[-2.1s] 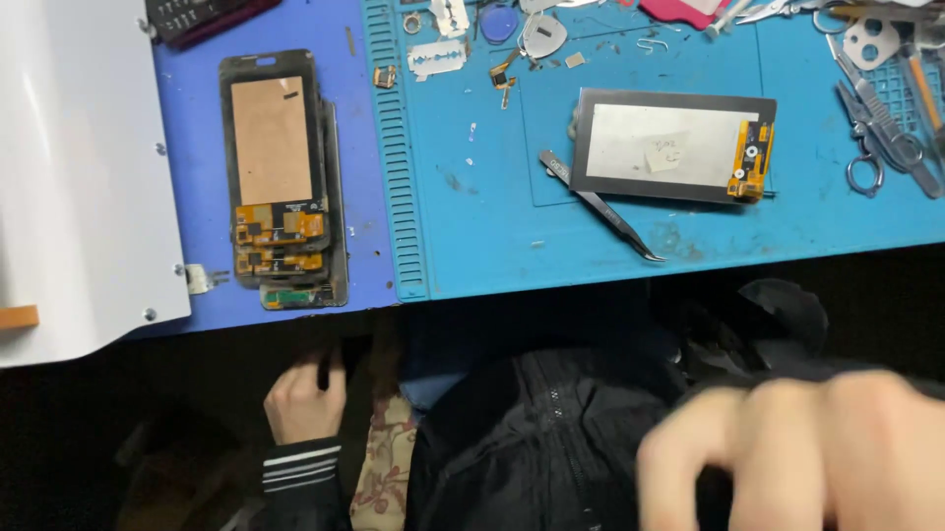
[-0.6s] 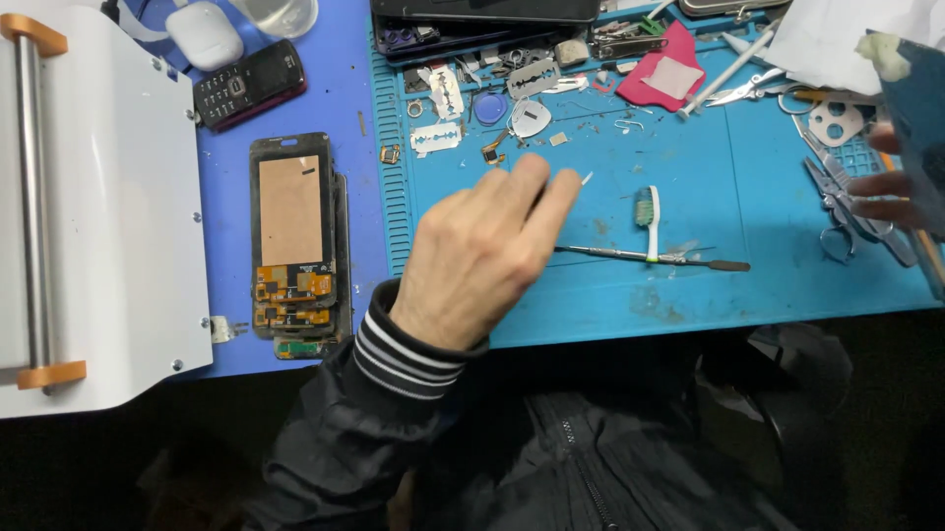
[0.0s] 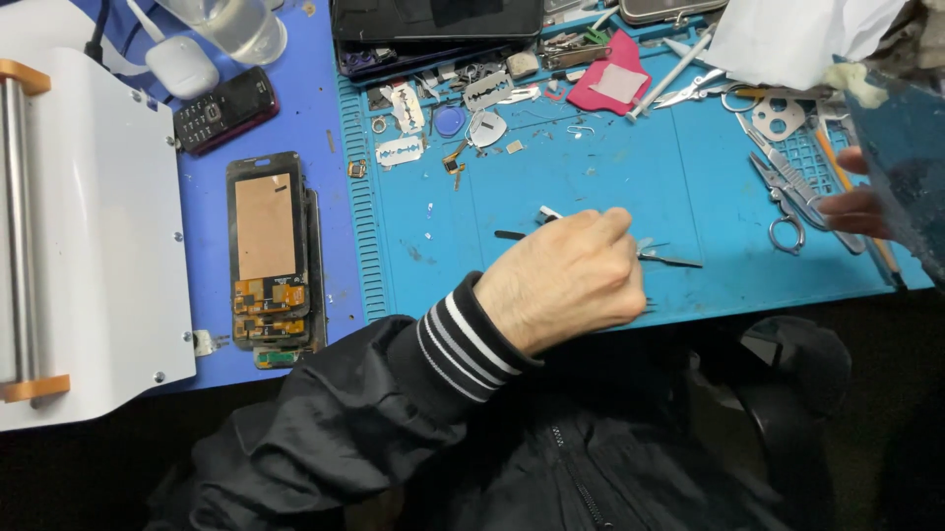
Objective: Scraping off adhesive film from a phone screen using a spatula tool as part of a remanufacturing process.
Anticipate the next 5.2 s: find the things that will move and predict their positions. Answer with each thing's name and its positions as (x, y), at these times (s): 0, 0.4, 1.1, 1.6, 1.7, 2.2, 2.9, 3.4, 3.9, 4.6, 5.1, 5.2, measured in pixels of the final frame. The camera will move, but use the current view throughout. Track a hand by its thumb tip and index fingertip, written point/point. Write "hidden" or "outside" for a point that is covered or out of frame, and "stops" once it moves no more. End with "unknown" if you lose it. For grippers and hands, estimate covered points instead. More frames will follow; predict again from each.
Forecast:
phone screen with wrinkled adhesive film: (907, 162) (904, 173) (814, 166) (667, 229) (667, 227) (692, 197) (573, 216) (586, 192) (585, 221) (587, 211) stops
green and white toothbrush: (644, 246) (661, 226) (699, 180) (699, 180) (699, 180) (699, 180) (699, 180) (699, 180) (699, 180) (699, 180) hidden hidden
thin metal spatula: (598, 249) (594, 253) (649, 212) (699, 174) (699, 174) (699, 174) (699, 174) (699, 174) (699, 174) (699, 174) hidden hidden
black curved tweezers: (594, 254) (599, 282) (631, 240) stops
small pale looped scrap: (853, 83) (858, 97) (737, 83) hidden hidden hidden hidden hidden (399, 234) stops
left hand: (606, 253)/(588, 295) (597, 259)/(585, 308) (615, 204)/(644, 165) (531, 185)/(528, 176) (485, 186)/(489, 175) (395, 253)/(418, 227) (491, 256)/(468, 217) (482, 182)/(482, 167) (542, 179)/(538, 186) (536, 204)/(526, 197) (541, 184)/(530, 176) (531, 165)/(532, 166)
right hand: (869, 186)/(824, 167) (850, 182)/(811, 173) (767, 159)/(696, 198) (729, 211)/(601, 238) (723, 210)/(600, 236) (765, 185)/(620, 205) (725, 204)/(643, 203) (630, 263)/(639, 218) (630, 264)/(617, 219) (621, 254)/(623, 204) (612, 143)/(615, 138) (603, 168)/(606, 143)

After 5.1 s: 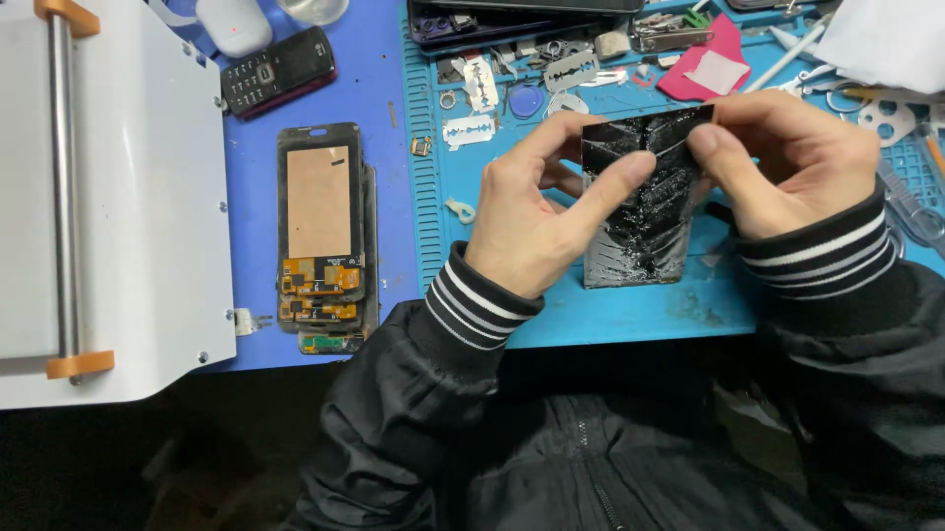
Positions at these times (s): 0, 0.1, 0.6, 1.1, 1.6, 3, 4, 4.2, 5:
phone screen with wrinkled adhesive film: (644, 198) (638, 200) (642, 203) (648, 202) (681, 184) (651, 195) (663, 191) stops
left hand: (641, 160)/(618, 154) (632, 140)/(623, 143) (642, 146)/(632, 139) (672, 141)/(661, 114) (681, 145)/(675, 128) (680, 162)/(667, 127) (705, 167)/(673, 143) (695, 130)/(677, 152) (697, 140)/(678, 144)
right hand: (696, 128)/(698, 124) (684, 154)/(688, 129) (685, 174)/(697, 146) (709, 126)/(711, 132) (742, 132)/(767, 111) (712, 119)/(722, 143) (708, 138)/(728, 137) (705, 164)/(721, 142) (707, 153)/(724, 136)

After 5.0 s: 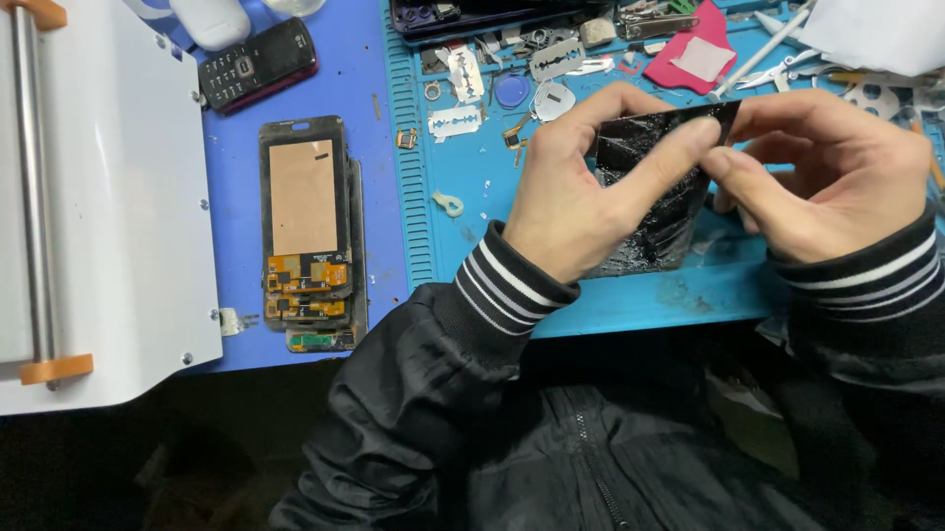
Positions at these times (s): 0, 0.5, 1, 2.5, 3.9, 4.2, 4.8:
left hand: (699, 134)/(678, 138) (707, 123)/(670, 142) (709, 143)/(685, 123) (704, 154)/(684, 132) (658, 129)/(654, 136) (660, 170)/(649, 120) (631, 132)/(640, 126)
right hand: (706, 145)/(725, 127) (701, 157)/(716, 128) (712, 137)/(729, 120) (716, 164)/(721, 152) (685, 153)/(715, 108) (667, 113)/(696, 96) (653, 118)/(693, 92)

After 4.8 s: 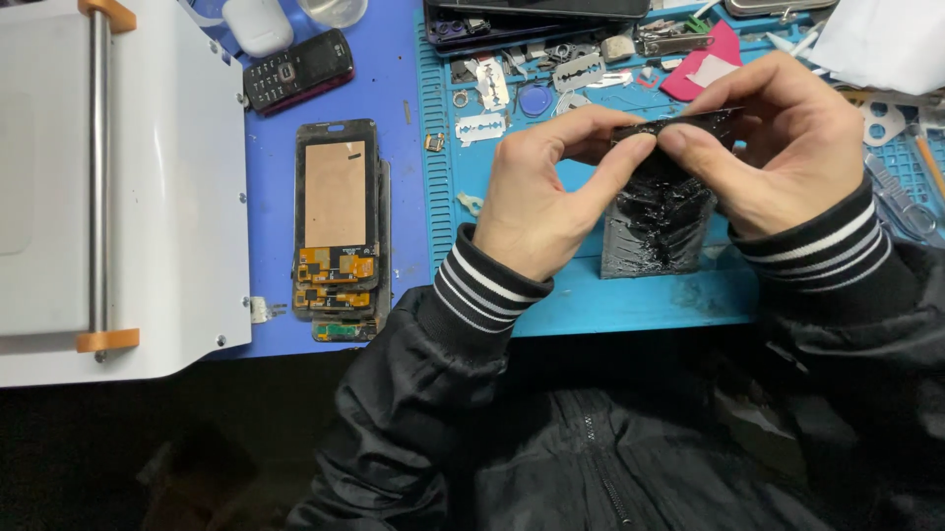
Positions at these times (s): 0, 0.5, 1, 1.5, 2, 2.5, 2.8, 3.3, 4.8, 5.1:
left hand: (641, 138)/(649, 135) (665, 176)/(652, 144) (647, 178)/(655, 130) (646, 186)/(652, 132) (630, 188)/(645, 134) (615, 182)/(627, 141) (637, 180)/(639, 160) (645, 213)/(647, 167) (657, 218)/(649, 176) (698, 204)/(683, 158)
right hand: (661, 133)/(697, 110) (652, 166)/(695, 126) (654, 167)/(691, 129) (659, 134)/(682, 127) (661, 133)/(669, 122) (653, 181)/(665, 124) (643, 201)/(660, 136) (651, 186)/(671, 136) (706, 185)/(726, 155) (712, 207)/(731, 180)

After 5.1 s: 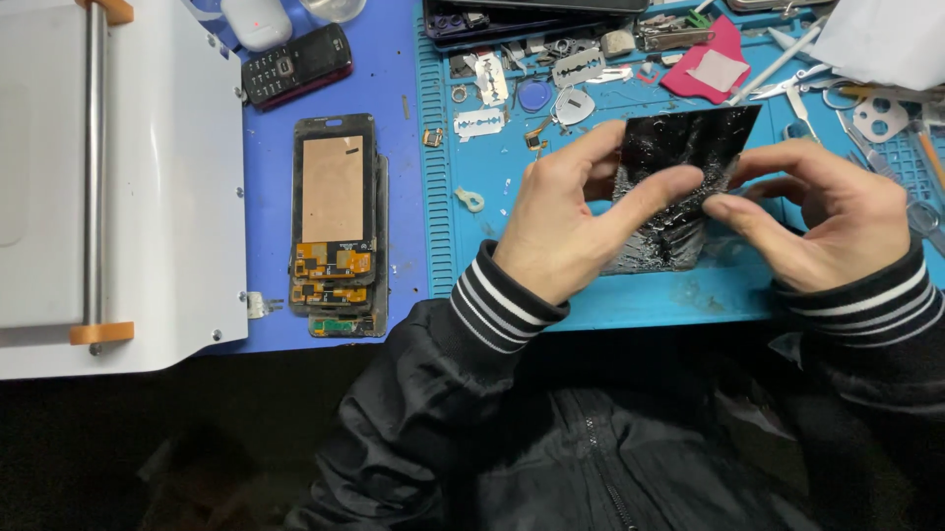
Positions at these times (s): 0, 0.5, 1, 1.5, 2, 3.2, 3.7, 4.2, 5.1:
phone screen with wrinkled adhesive film: (678, 190) (671, 186) (671, 187) (668, 187) (671, 185) (671, 190) (675, 182) (674, 190) (740, 134)
left hand: (697, 197)/(682, 151) (674, 186)/(666, 145) (674, 190)/(669, 143) (669, 190)/(667, 145) (670, 188)/(663, 138) (691, 154)/(662, 146) (672, 225)/(634, 129) (627, 202)/(618, 202) (599, 156)/(625, 164)
right hand: (712, 201)/(731, 173) (712, 188)/(728, 175) (727, 167)/(737, 159) (727, 148)/(732, 155) (721, 169)/(733, 146) (684, 240)/(708, 162) (693, 204)/(715, 144) (690, 191)/(717, 159) (759, 165)/(783, 115)

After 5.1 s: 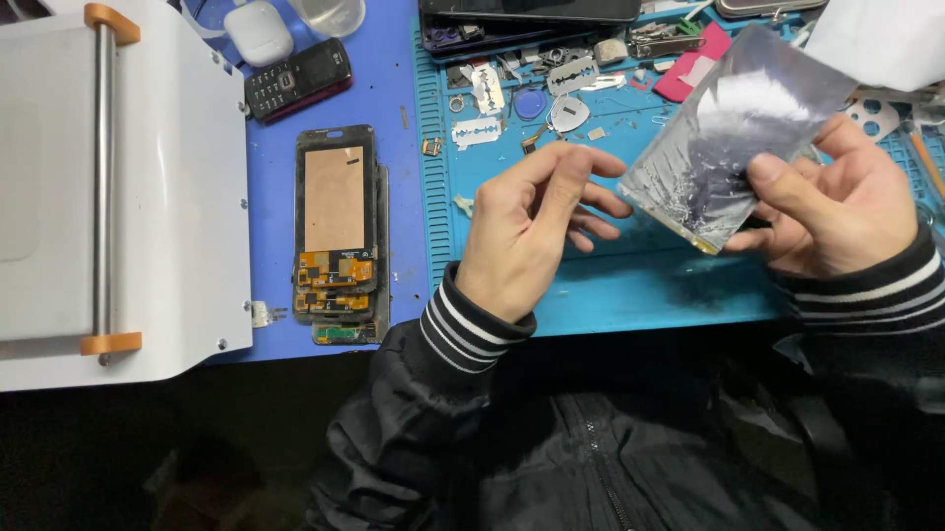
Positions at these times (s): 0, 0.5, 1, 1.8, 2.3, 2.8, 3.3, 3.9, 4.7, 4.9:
phone screen with wrinkled adhesive film: (735, 139) (721, 155) (722, 157) (732, 155) (642, 269) (662, 270) (653, 277) (642, 273) stops
left hand: (592, 161)/(619, 168) (662, 220)/(637, 177) (670, 228)/(649, 174) (644, 193)/(639, 155) (617, 153)/(622, 99) (645, 213)/(599, 268) (632, 211)/(591, 262) stops
right hand: (754, 169)/(777, 120) (715, 209)/(753, 127) (710, 210)/(751, 137) (714, 215)/(770, 128) (673, 253)/(674, 213) (648, 202)/(669, 180) (651, 195)/(652, 201) (650, 201)/(643, 202) (656, 210)/(643, 203) (658, 212)/(656, 192)

